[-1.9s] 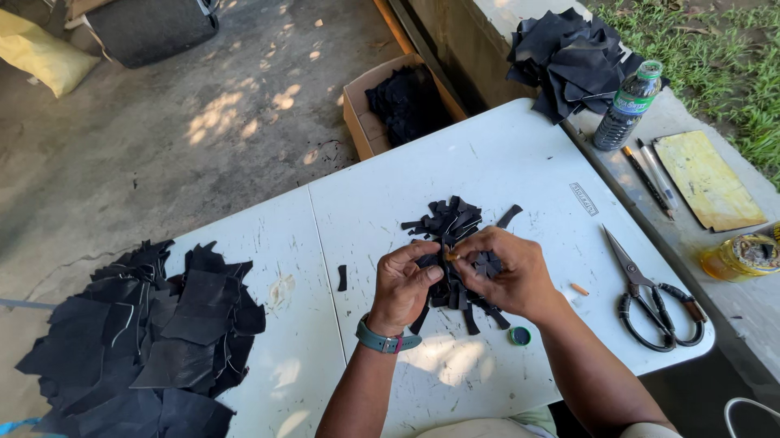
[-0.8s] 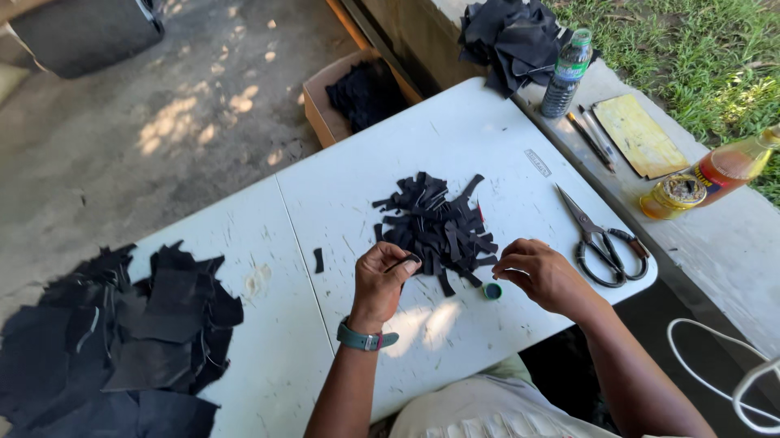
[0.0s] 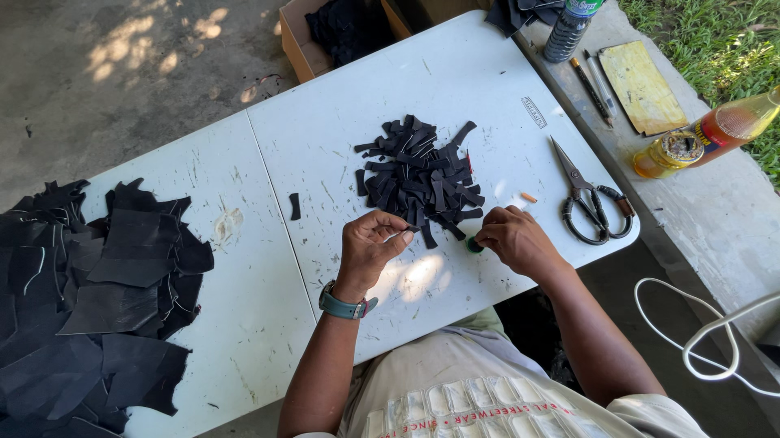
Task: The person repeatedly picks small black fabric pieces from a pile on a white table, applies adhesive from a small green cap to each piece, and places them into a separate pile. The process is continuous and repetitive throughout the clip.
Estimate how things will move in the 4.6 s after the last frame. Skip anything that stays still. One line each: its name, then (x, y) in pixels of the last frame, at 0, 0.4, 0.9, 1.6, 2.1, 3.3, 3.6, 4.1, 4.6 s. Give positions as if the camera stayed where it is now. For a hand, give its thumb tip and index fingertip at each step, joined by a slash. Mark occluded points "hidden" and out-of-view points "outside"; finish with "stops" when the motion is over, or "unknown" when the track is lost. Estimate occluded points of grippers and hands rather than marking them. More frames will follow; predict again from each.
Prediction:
small orange glue applicator: (472, 232) (462, 233) (440, 236) (430, 227) (423, 243) (464, 233) (473, 230) (446, 228) (443, 241)
small black fabric strip: (409, 229) (422, 238) (421, 238) (414, 239) (411, 244) (423, 240) (431, 238) (431, 235) (421, 227)
left hand: (408, 235)/(403, 226) (421, 245)/(409, 222) (415, 244)/(397, 228) (402, 236)/(389, 215) (400, 234)/(383, 216) (420, 257)/(413, 229) (430, 258)/(422, 227) (432, 252)/(422, 223) (424, 239)/(411, 212)
right hand: (481, 241)/(478, 239) (467, 240)/(480, 218) (443, 244)/(451, 220) (441, 239)/(438, 232) (426, 245)/(448, 230) (487, 239)/(482, 235) (481, 237)/(498, 219) (452, 234)/(480, 214) (448, 251)/(463, 231)

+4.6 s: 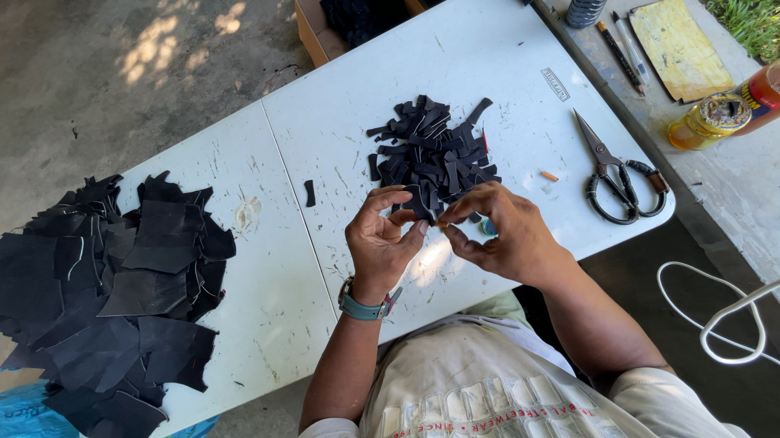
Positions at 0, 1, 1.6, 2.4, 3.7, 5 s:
small orange glue applicator: (441, 224) (445, 218) (447, 213) (431, 224) (439, 188) (487, 213)
small black fabric strip: (420, 211) (403, 210) (404, 223) (406, 228) (354, 206) (289, 199)
left hand: (425, 223)/(410, 196) (412, 216)/(392, 187) (413, 226)/(397, 196) (413, 227)/(394, 210) (353, 212)/(340, 196) (406, 232)/(392, 218)
right hand: (447, 234)/(460, 213) (454, 226)/(475, 202) (454, 219)/(474, 195) (436, 231)/(451, 214) (445, 197)/(469, 179) (492, 217)/(490, 210)

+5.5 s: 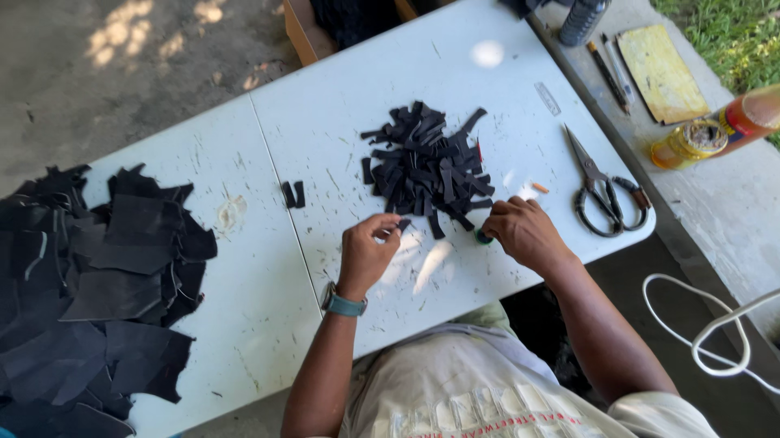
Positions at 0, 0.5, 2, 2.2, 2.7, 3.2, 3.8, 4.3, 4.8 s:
small orange glue applicator: hidden hidden (419, 218) (419, 216) (412, 213) (399, 210) (405, 235) (414, 236) (429, 222)
small black fabric strip: (401, 226) (406, 229) (400, 226) (403, 224) (387, 222) (387, 220) (385, 220) (382, 216) (407, 241)
left hand: (397, 232)/(397, 217) (407, 233)/(406, 220) (398, 226)/(380, 221) (395, 229)/(377, 222) (386, 230)/(374, 205) (383, 228)/(375, 203) (382, 228)/(373, 203) (382, 221)/(365, 193) (411, 245)/(385, 208)
right hand: (487, 231)/(486, 233) (491, 241)/(480, 234) (428, 226)/(438, 193) (428, 222)/(441, 194) (420, 217)/(444, 197) (405, 217)/(431, 202) (413, 241)/(436, 221) (424, 242)/(445, 225) (437, 227)/(461, 206)

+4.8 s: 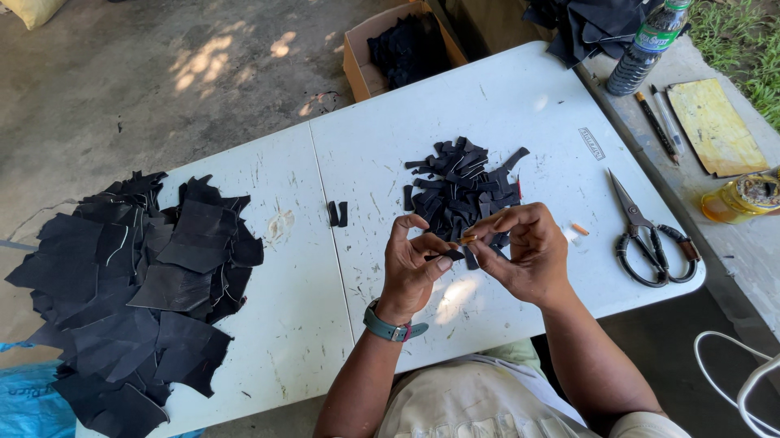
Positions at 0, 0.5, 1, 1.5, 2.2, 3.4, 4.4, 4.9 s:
small orange glue applicator: (468, 240) (460, 248) (467, 249) (480, 247) (496, 245) (459, 253) (459, 242) (457, 246)
small black fabric strip: (446, 254) (443, 254) (448, 251) (454, 253) (449, 252) (439, 247) stops
left hand: (447, 261)/(425, 225) (444, 261)/(420, 234) (444, 259)/(434, 233) (451, 261)/(450, 251) (441, 250)/(435, 228) (430, 242)/(421, 222) (433, 244)/(425, 215) (432, 246)/(427, 219)
right hand: (475, 245)/(500, 227) (471, 249)/(491, 226) (477, 253)/(491, 233) (515, 263)/(514, 259) (501, 253)/(511, 240) (459, 258)/(483, 251) (462, 248)/(487, 234) (461, 249)/(488, 238)

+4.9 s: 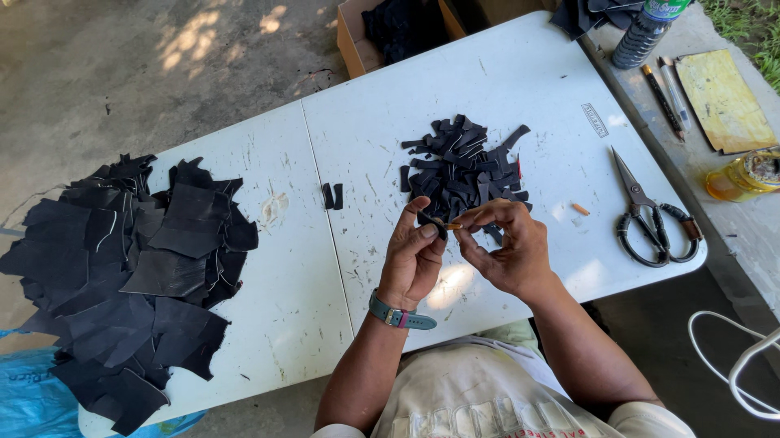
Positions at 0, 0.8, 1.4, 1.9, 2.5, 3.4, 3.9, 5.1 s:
small orange glue applicator: (453, 226) (448, 228) (463, 223) (474, 229) (525, 210) (512, 236) hidden (457, 215)
small black fabric strip: (433, 225) (437, 221) (403, 227) (360, 190) (360, 186) (359, 179) stops
small black fabric strip: (405, 179) (405, 179) (405, 179) (405, 179) (405, 179) (407, 171) (415, 185) (458, 204)
left hand: (429, 227)/(424, 200) (427, 220)/(424, 202) (412, 233)/(394, 204) (363, 201)/(361, 172) (394, 180)/(395, 163) (408, 182)/(399, 174) (409, 197)/(407, 189) (452, 227)/(447, 220)
right hand: (458, 230)/(485, 218) (454, 233)/(476, 228) (470, 229)/(493, 208) (478, 235)/(498, 212) (527, 216)/(536, 204) (521, 235)/(515, 233) (521, 242)/(518, 239) (463, 225)/(464, 192)

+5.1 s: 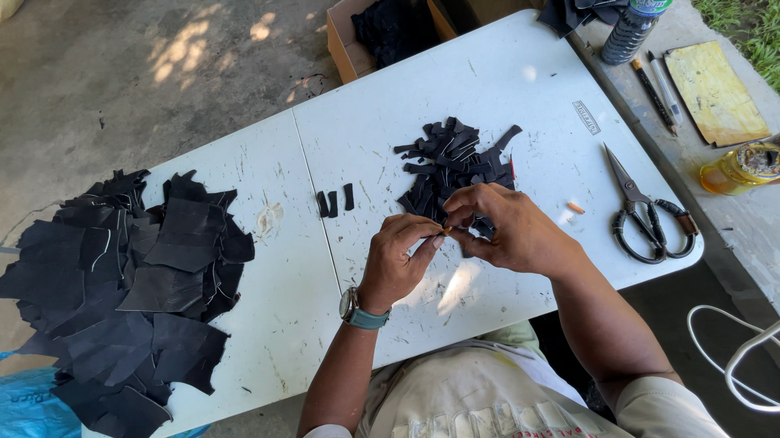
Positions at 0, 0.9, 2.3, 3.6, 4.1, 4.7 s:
small orange glue applicator: (447, 229) (450, 228) (453, 216) (458, 261) (450, 290) (475, 239)
small black fabric strip: (440, 231) (437, 229) (443, 238) (424, 229) (433, 228) (460, 243)
left hand: (443, 239)/(438, 233) (436, 236)/(435, 229) (432, 235)/(420, 215) (417, 227)/(404, 212) (428, 230)/(402, 209) (453, 249)/(450, 242)
right hand: (454, 238)/(452, 206) (464, 235)/(462, 218) (459, 223)/(480, 201) (461, 267)/(469, 246) (458, 291)/(439, 246) (483, 244)/(484, 205)

